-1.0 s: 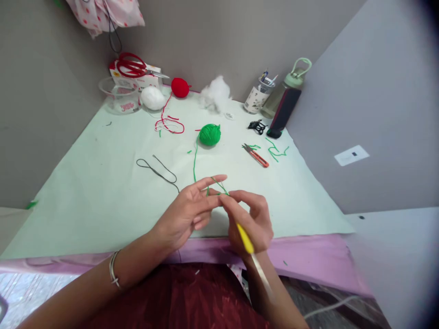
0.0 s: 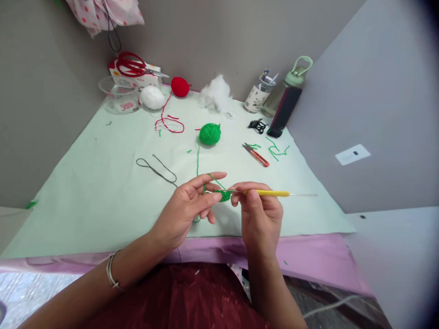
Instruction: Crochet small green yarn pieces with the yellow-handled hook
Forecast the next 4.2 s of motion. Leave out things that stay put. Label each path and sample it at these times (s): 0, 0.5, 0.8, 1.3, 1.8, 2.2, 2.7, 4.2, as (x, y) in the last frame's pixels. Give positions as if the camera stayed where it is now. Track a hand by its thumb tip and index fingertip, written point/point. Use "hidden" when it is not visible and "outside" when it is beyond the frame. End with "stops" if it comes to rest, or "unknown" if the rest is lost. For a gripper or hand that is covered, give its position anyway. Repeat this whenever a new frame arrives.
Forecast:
yellow-handled crochet hook: (270, 193) (274, 223) (263, 222) (251, 227) (269, 191) (258, 229) (268, 204) (270, 199)
right hand: (248, 189)/(237, 189) (241, 208)/(230, 201) (236, 203)/(227, 194) (233, 201)/(225, 195) (250, 189)/(239, 191) (230, 207)/(221, 198) (239, 194)/(230, 190) (247, 191)/(235, 191)

